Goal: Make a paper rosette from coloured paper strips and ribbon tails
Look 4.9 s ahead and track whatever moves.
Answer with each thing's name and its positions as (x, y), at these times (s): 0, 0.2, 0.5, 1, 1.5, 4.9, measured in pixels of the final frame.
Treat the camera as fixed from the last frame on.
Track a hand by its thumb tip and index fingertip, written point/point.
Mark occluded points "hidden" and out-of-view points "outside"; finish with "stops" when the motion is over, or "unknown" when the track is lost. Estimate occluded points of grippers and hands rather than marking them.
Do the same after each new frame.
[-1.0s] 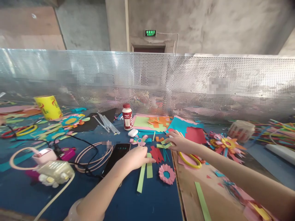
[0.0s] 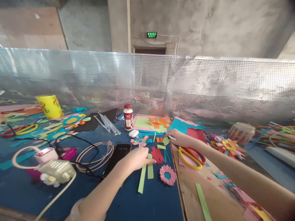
left hand: (156, 161)/(146, 161) (156, 161)/(146, 160) (156, 161)/(146, 160) (155, 161)/(146, 161) (154, 160)/(146, 161) (92, 85)/(91, 88)
right hand: (167, 140)/(165, 137) (169, 140)/(165, 136) (171, 142)/(165, 142) (157, 146)/(156, 142) (159, 143)/(157, 140) (192, 169)/(178, 152)

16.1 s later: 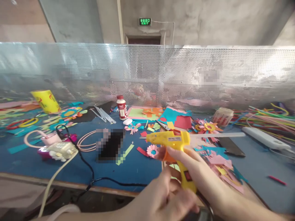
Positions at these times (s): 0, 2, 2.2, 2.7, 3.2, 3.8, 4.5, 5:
narrow light green paper strip: (176, 167) (178, 163) (172, 149) (171, 129) (171, 130) (173, 135) (174, 127) (176, 125)
left hand: (194, 199)/(193, 179) (97, 85)/(92, 84) (157, 125)/(155, 127) (169, 131)/(171, 132) (165, 130)/(167, 130) (168, 134)/(171, 134) unknown
right hand: (170, 147)/(161, 153) (177, 148)/(177, 149) (174, 136)/(175, 137) (176, 130)/(174, 132) (176, 132)/(174, 135) (175, 136)/(174, 137) (174, 135)/(176, 139) (175, 133)/(176, 136)

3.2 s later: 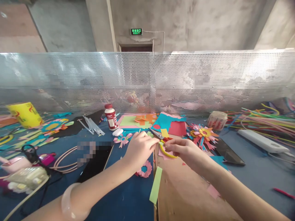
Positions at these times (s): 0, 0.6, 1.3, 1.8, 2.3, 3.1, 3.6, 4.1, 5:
narrow light green paper strip: (161, 143) (164, 149) (165, 139) (167, 137) (162, 144) (162, 147) (162, 146) (160, 147) (159, 146)
left hand: (156, 142)/(159, 143) (159, 147)/(163, 147) unknown
right hand: (167, 146)/(166, 150) (166, 152)/(166, 151) (166, 149)/(168, 153) (167, 147)/(168, 150) (165, 150)/(166, 155) (164, 145)/(167, 151) (164, 142)/(167, 148) (161, 147)/(163, 153) (160, 147)/(163, 150)

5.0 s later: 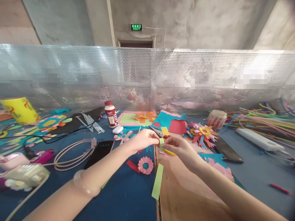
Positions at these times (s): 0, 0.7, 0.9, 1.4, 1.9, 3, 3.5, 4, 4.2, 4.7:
narrow light green paper strip: (162, 144) (164, 141) (165, 141) (164, 144) (165, 141) (166, 178) (166, 184) (166, 189) (174, 154) (180, 170)
left hand: (160, 143)/(160, 143) (160, 140)/(163, 134) (159, 145)/(166, 144) (160, 147)/(163, 152) (159, 146)/(161, 149) (150, 151)/(153, 142) (158, 158)/(159, 162) (165, 181)/(161, 165) (164, 175)/(161, 164) (163, 163)/(158, 160)
right hand: (163, 144)/(165, 148) (166, 142)/(167, 139) (167, 142)/(166, 141) (167, 146)/(166, 145) (170, 145)/(168, 140) (179, 173)/(177, 183) unknown

